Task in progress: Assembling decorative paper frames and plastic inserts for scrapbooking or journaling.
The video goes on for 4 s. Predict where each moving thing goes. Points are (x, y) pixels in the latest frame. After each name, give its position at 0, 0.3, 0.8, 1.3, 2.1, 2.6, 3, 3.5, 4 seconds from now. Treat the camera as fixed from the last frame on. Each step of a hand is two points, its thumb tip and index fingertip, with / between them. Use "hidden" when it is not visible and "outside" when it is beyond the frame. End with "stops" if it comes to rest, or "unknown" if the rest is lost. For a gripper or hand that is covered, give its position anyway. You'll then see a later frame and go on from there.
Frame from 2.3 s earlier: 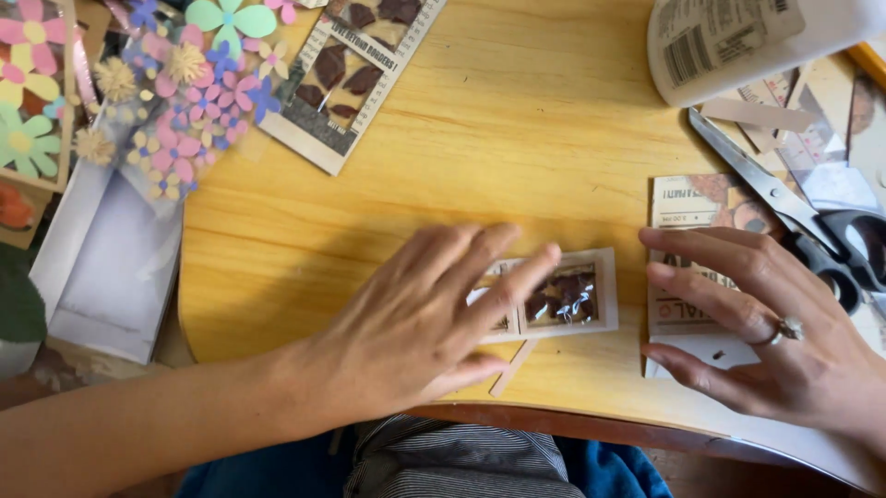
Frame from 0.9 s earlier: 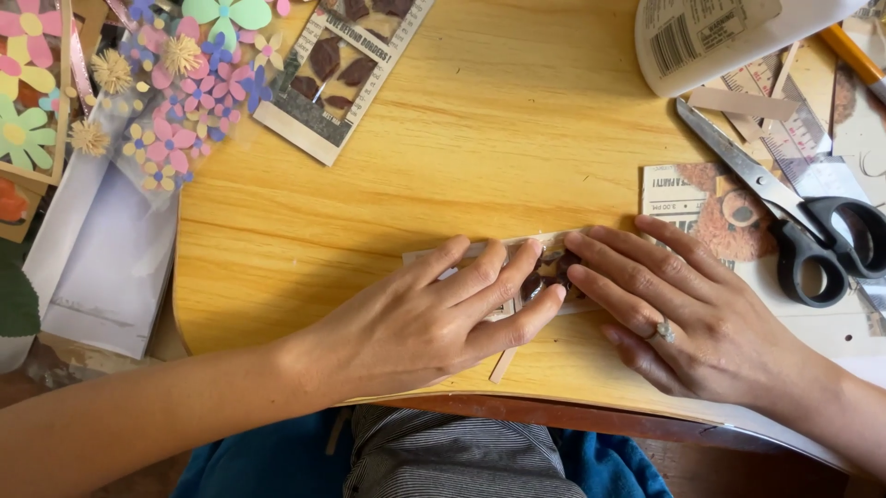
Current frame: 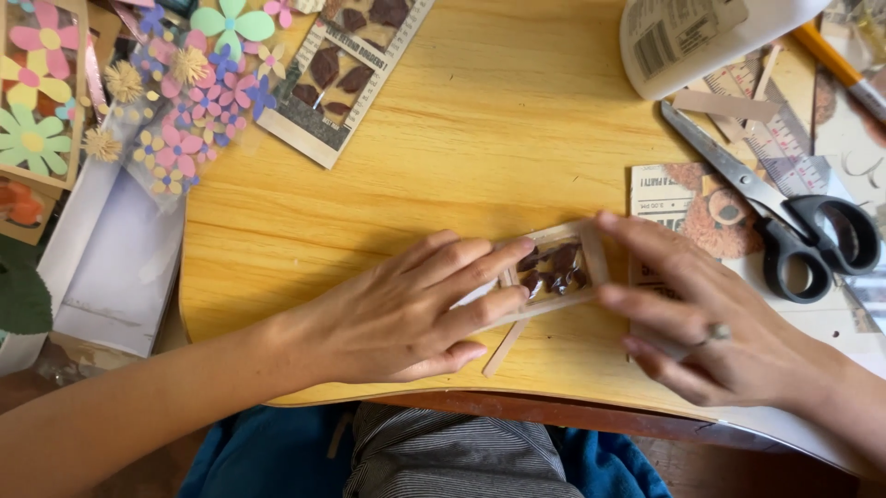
two-window paper frame with butterfly and dried petals: (505, 281) (518, 280) (512, 281) (529, 312) (525, 313) (578, 280) (641, 266) (651, 336) (658, 330)
left hand: (485, 344)/(516, 291) (497, 332)/(527, 238) (478, 323)/(526, 195) (514, 430)/(559, 397) (504, 357)/(552, 271) (557, 302)/(589, 250) (664, 270)/(731, 280) (593, 275)/(586, 280) (614, 336)/(615, 330)
right hand: (629, 340)/(608, 296) (676, 331)/(679, 265) (696, 314)/(705, 242) (699, 310)/(728, 241) (701, 304)/(717, 235) (848, 247)/(818, 174) (750, 273)/(724, 259) (753, 269)/(717, 332) (750, 296)/(706, 315)

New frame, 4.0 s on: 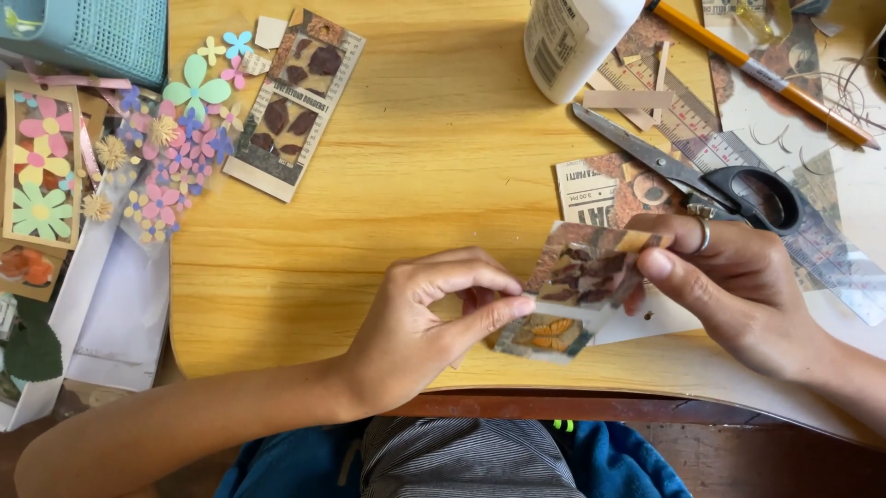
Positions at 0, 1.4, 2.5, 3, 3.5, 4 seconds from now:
two-window paper frame with butterfly and dried petals: (570, 303) (578, 268) (577, 270) (569, 290) (572, 304) (571, 308)
left hand: (527, 312)/(529, 307) (545, 273)/(542, 279) (543, 270)/(541, 259) (550, 229)/(560, 230) (561, 251)/(567, 242) (562, 250)/(572, 250)
right hand: (646, 261)/(620, 286) (612, 282)/(613, 273) (608, 280)/(608, 274) (604, 294)/(603, 281) (639, 253)/(643, 260) (630, 253)/(640, 267)

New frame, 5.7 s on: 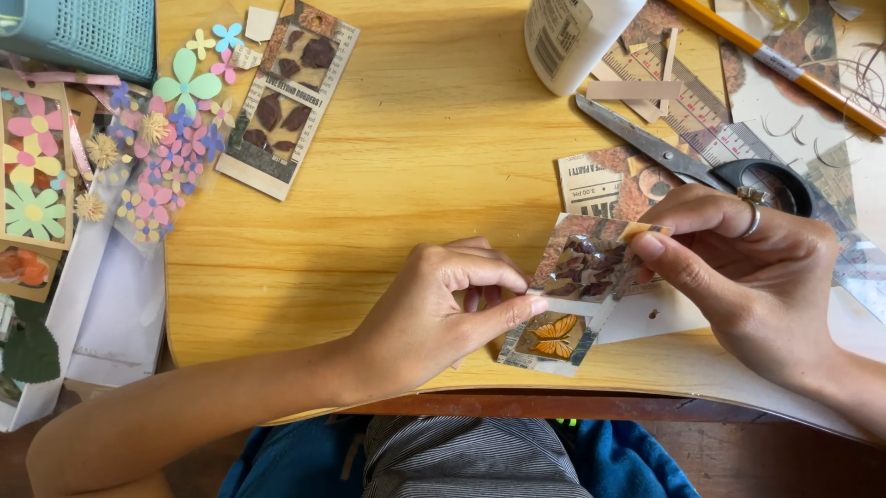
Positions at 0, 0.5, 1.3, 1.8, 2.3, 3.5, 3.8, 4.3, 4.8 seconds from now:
two-window paper frame with butterfly and dried petals: (572, 303) (573, 303) (573, 300) (599, 296) (654, 249) (455, 279) (441, 238) (428, 220) (443, 211)
left hand: (541, 306)/(533, 317) (545, 305)/(531, 320) (560, 270)/(557, 272) (625, 267)/(624, 283) (649, 218)/(662, 214) (475, 238)/(499, 233) (419, 203)/(454, 147) (423, 233)/(378, 243) (428, 269)/(462, 152)
right hand: (641, 242)/(644, 253) (647, 244)/(654, 254) (629, 254)/(627, 254) (651, 247)/(642, 239) outside/(749, 52) (831, 86)/(767, 157) (693, 171)/(717, 116) (742, 166)/(701, 247) (625, 217)/(605, 198)

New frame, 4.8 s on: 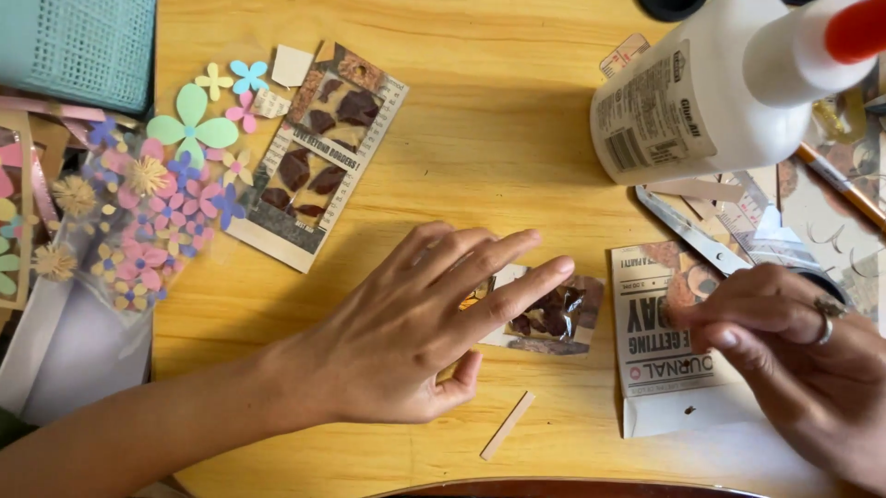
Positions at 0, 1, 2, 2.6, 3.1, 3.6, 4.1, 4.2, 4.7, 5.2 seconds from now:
two-window paper frame with butterfly and dried petals: (501, 307) (492, 286) (492, 286) (498, 291) (494, 284) (498, 285) stops
left hand: (476, 362)/(552, 272) (519, 375)/(409, 382) (456, 319)/(491, 311) (507, 358)/(542, 273) (499, 302)/(540, 264) (500, 301)/(542, 264) (505, 304)/(543, 263) (505, 304)/(542, 263) (496, 306)/(538, 269) (504, 308)/(538, 270)
right hand: (708, 344)/(684, 318) (687, 350)/(675, 345) (687, 343)/(730, 340) (635, 350)/(607, 315) (619, 368)/(567, 338) (610, 384)/(550, 353) (627, 348)/(569, 311) (616, 351)/(555, 311) (609, 348)/(558, 318) (628, 336)/(567, 324)

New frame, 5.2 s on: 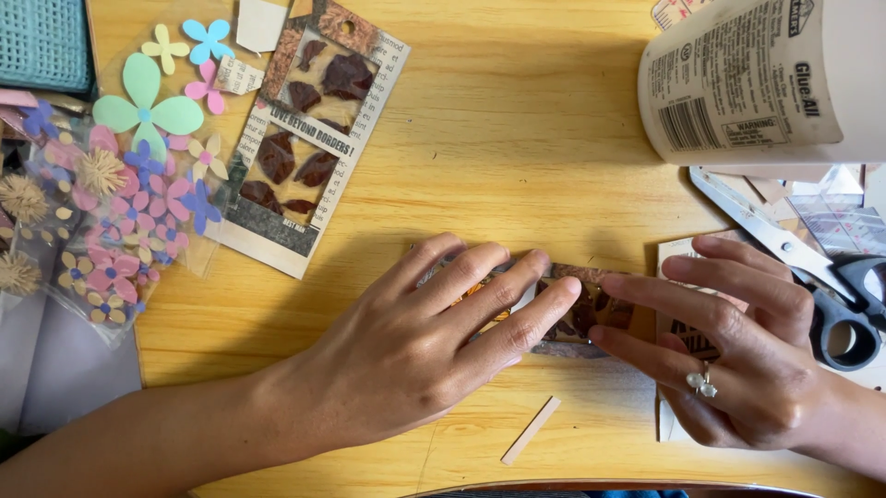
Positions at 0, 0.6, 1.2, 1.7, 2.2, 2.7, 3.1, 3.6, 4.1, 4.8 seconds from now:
two-window paper frame with butterfly and dried petals: (525, 304) (528, 302) (530, 302) (530, 300) (529, 304) (530, 302) (532, 302) (534, 297) (530, 304) (515, 348)
left hand: (528, 329)/(570, 282) (522, 326)/(570, 282) (527, 326)/(573, 284) (528, 327)/(574, 282) (528, 329)/(570, 283) (529, 329)/(572, 283) (525, 326)/(575, 284) (532, 334)/(572, 286) (523, 343)/(569, 279) (587, 433)/(614, 410)
right hand: (673, 351)/(598, 334) (696, 379)/(639, 372) (665, 345)/(688, 347) (684, 337)/(642, 326) (697, 365)/(636, 343) (672, 365)/(601, 345) (661, 342)/(633, 345) (675, 314)/(703, 308) (750, 357)/(756, 337) (789, 330)/(772, 326)

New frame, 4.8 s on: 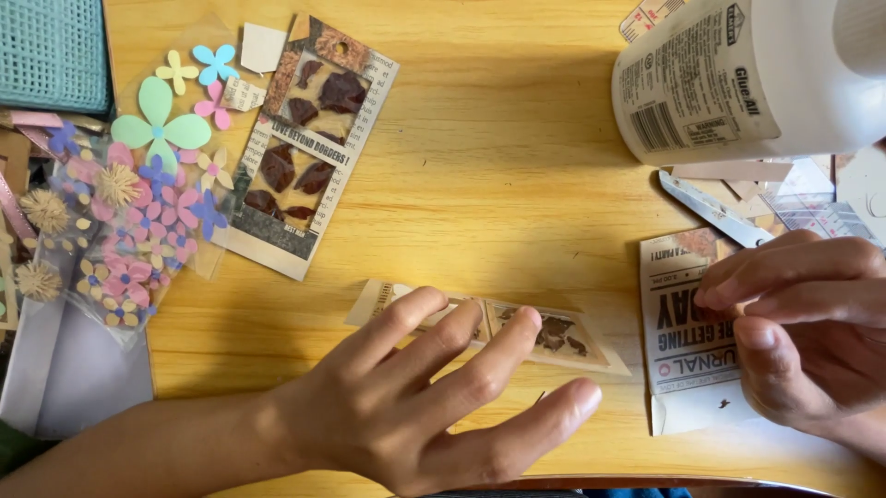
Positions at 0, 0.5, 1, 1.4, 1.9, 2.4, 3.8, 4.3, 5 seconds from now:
two-window paper frame with butterfly and dried petals: (487, 325) (461, 230) (464, 228) (482, 262) (495, 274) stops
left hand: (566, 413)/(586, 387) (511, 303)/(522, 264) (468, 284)/(487, 180) (483, 298)/(516, 220) (499, 304)/(526, 241) (495, 326)/(489, 297) (480, 326)/(486, 283) stops
right hand: (761, 318)/(747, 315) (749, 311)/(740, 310) (691, 286)/(721, 289) (649, 283)/(617, 280) (653, 301)/(623, 282) (620, 252)/(563, 260) (624, 296)/(634, 284) (593, 310)/(546, 299) (605, 303)/(548, 283)

